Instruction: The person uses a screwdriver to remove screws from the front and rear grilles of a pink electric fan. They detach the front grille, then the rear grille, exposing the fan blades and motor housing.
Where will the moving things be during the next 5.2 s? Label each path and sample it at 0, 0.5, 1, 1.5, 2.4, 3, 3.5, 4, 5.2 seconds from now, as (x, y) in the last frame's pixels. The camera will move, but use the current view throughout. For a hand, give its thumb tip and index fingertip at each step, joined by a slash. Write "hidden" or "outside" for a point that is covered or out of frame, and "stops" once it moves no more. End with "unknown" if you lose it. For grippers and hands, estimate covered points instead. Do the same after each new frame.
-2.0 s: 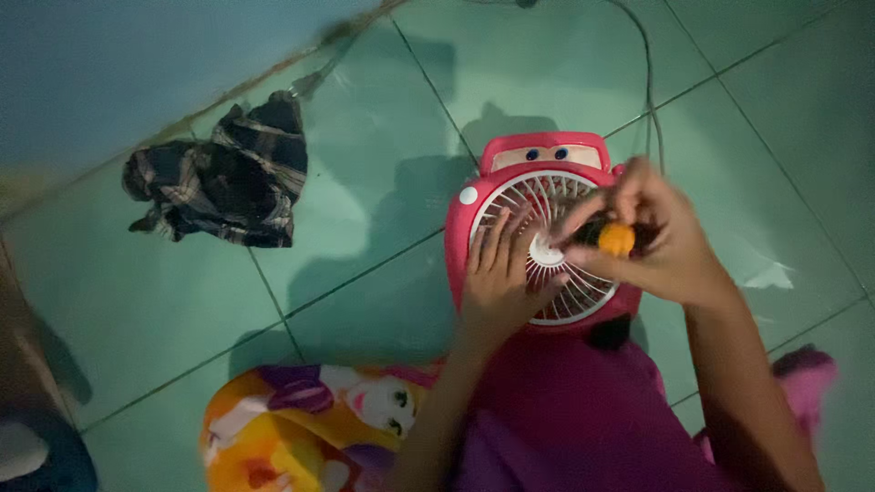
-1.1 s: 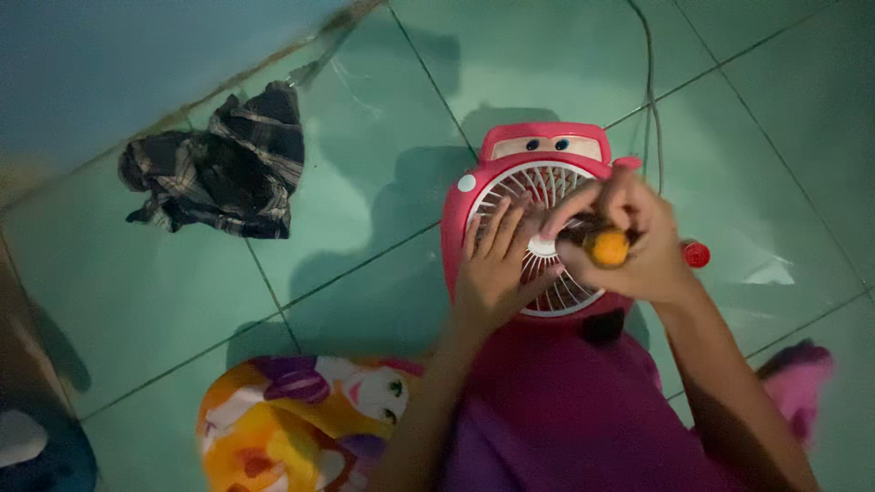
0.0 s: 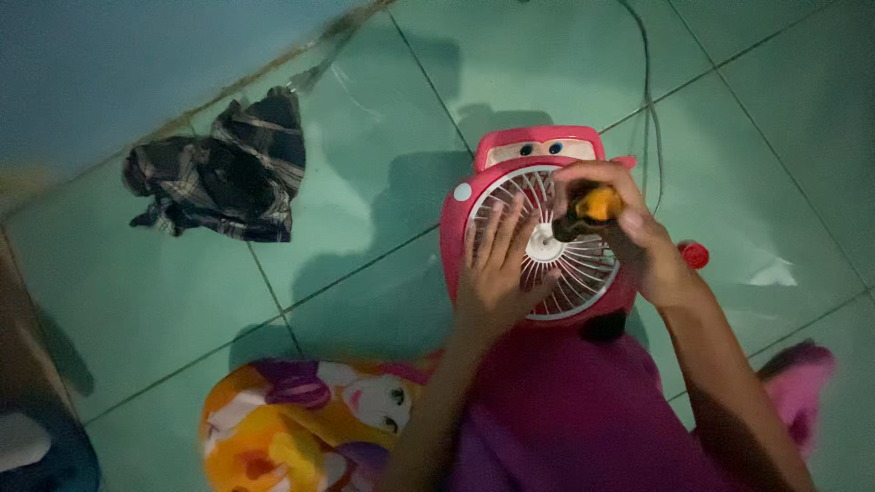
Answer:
black and orange screwdriver: (582, 216) (582, 221) (596, 212) (602, 212) (573, 212) (578, 212) (589, 200) (591, 213) (577, 209)
left hand: (562, 272)/(532, 212) (562, 270)/(528, 216) (565, 274)/(534, 215) (574, 259)/(523, 212) (542, 263)/(529, 219) (548, 267)/(526, 223) (555, 271)/(522, 228) (554, 271)/(527, 227) (546, 270)/(523, 222)
right hand: (612, 208)/(571, 188) (554, 225)/(588, 196) (565, 197)/(575, 209) (581, 182)/(588, 202) (579, 220)/(564, 191) (568, 216)/(571, 179) (594, 188)/(596, 163) (593, 204)/(584, 194) (619, 178)/(582, 180)

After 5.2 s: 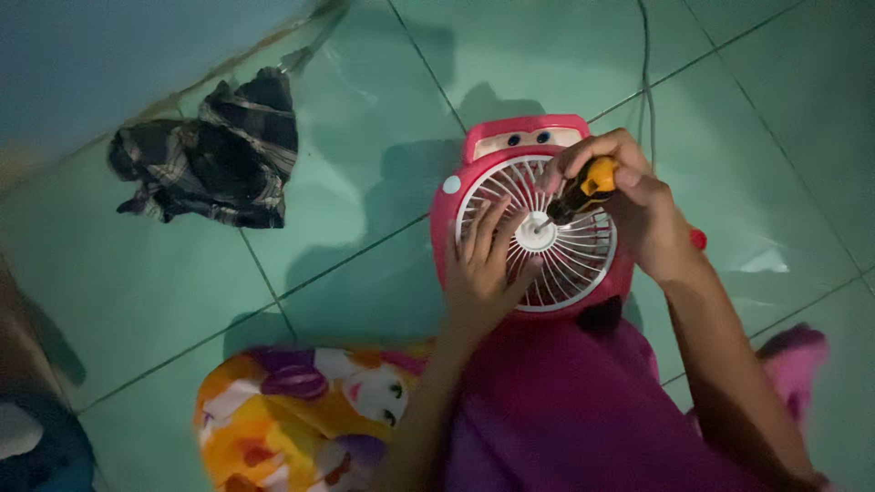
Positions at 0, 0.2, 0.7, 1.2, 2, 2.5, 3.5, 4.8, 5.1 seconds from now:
black and orange screwdriver: (574, 197) (566, 196) (589, 197) (584, 203) (577, 223) (582, 203) (569, 215) (586, 215) (581, 202)
left hand: (542, 260)/(519, 210) (540, 263)/(522, 213) (540, 261)/(521, 211) (544, 264)/(525, 213) (467, 178)/(456, 160) (475, 246)/(441, 220) (482, 161)/(475, 151) (481, 279)/(438, 272) (490, 288)/(446, 284)
right hand: (618, 166)/(580, 167) (598, 175)/(558, 144) (574, 189)/(608, 149) (571, 202)/(621, 175) (539, 216)/(559, 223) (542, 185)/(565, 196) (537, 220)/(561, 190) (579, 169)/(589, 193) (586, 150)/(595, 168)

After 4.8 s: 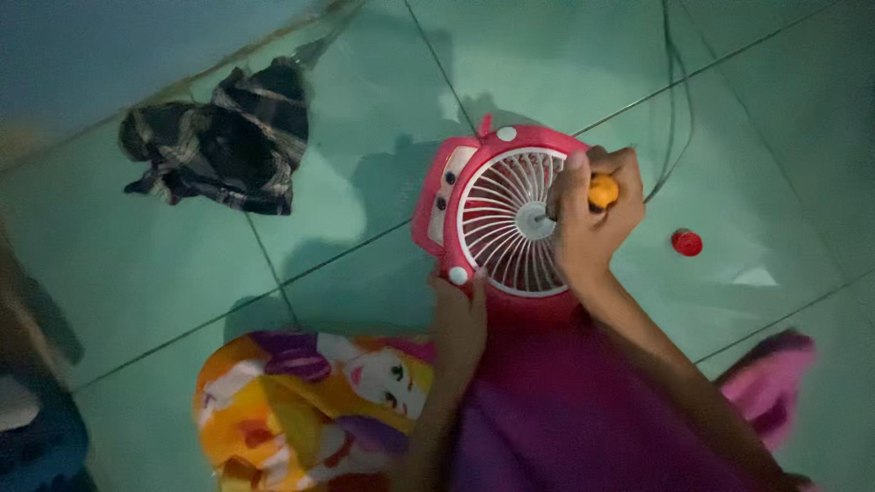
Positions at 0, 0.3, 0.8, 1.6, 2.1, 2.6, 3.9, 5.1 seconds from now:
black and orange screwdriver: (584, 200) (579, 188) (575, 223) (572, 201) (562, 201) (554, 197) (565, 193) (592, 210)
left hand: (479, 267)/(438, 260) (488, 277)/(445, 273) (452, 229)/(427, 215) (459, 223)/(425, 207) (449, 218)/(423, 198) (448, 218)/(425, 197) (457, 224)/(419, 208) (454, 220)/(426, 193)
right hand: (578, 154)/(587, 178) (585, 135)/(593, 155) (561, 235)/(606, 198) (561, 207)/(601, 173) (592, 201)/(566, 181) (580, 181)/(560, 164) (549, 176)/(591, 153) (575, 217)/(597, 192)

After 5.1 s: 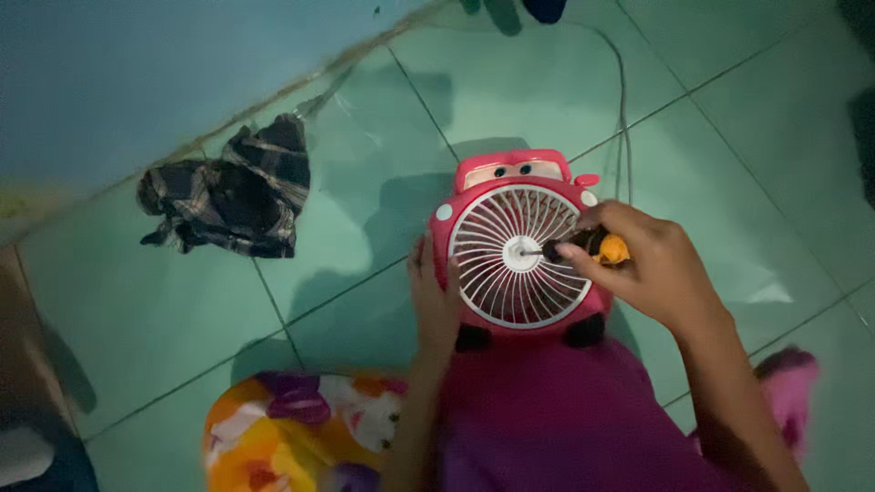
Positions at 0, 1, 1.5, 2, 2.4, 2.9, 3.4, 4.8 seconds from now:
black and orange screwdriver: (577, 247) (699, 263) (681, 207) (650, 204) (658, 206) (657, 219) stops
small round red cap: (679, 266) (679, 266) (679, 266) (679, 266) (679, 266) (679, 266) (694, 266) (529, 252)
right hand: (564, 253)/(583, 229) (690, 270)/(686, 281) (672, 212)/(681, 215) (651, 217)/(658, 217) (654, 227)/(662, 226) (707, 240)/(733, 230) (682, 276)/(705, 260) (534, 279)/(527, 243)

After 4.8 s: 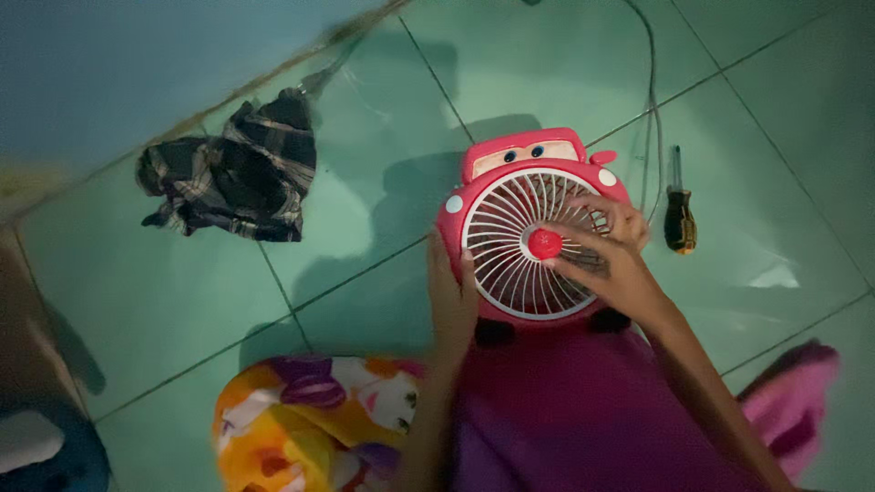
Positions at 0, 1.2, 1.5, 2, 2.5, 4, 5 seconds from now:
left hand: (466, 255)/(434, 230) (467, 257)/(435, 232) (469, 253)/(434, 232) (468, 252)/(439, 224) (492, 256)/(474, 218) (539, 263)/(533, 224) (551, 271)/(542, 234)
right hand: (548, 272)/(543, 233) (547, 272)/(550, 233) (529, 277)/(561, 205) (554, 266)/(549, 240) (540, 266)/(548, 237) (540, 261)/(548, 236) (560, 282)/(553, 254)

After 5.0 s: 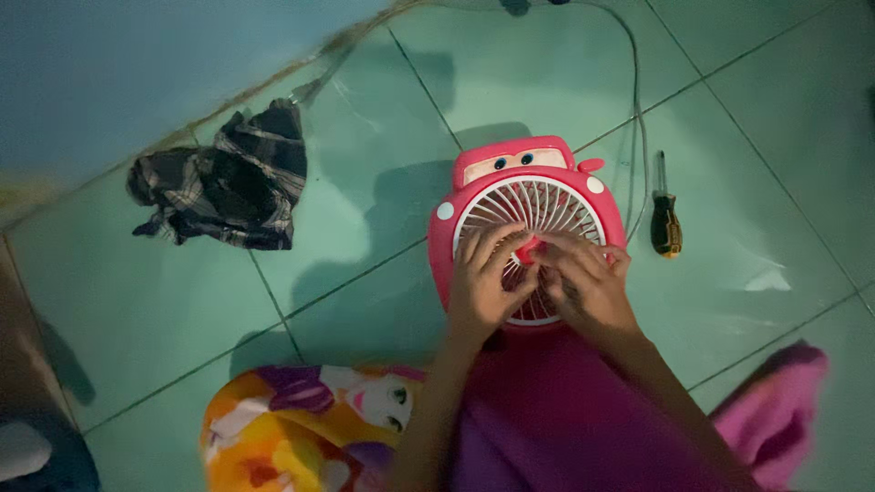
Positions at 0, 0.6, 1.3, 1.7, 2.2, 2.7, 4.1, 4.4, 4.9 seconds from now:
right hand: (546, 282)/(538, 255) (548, 284)/(533, 255) (565, 290)/(559, 262) (551, 283)/(556, 248) (561, 293)/(568, 261) (550, 286)/(549, 248) (544, 289)/(555, 256) (546, 281)/(551, 233) (544, 284)/(545, 271)

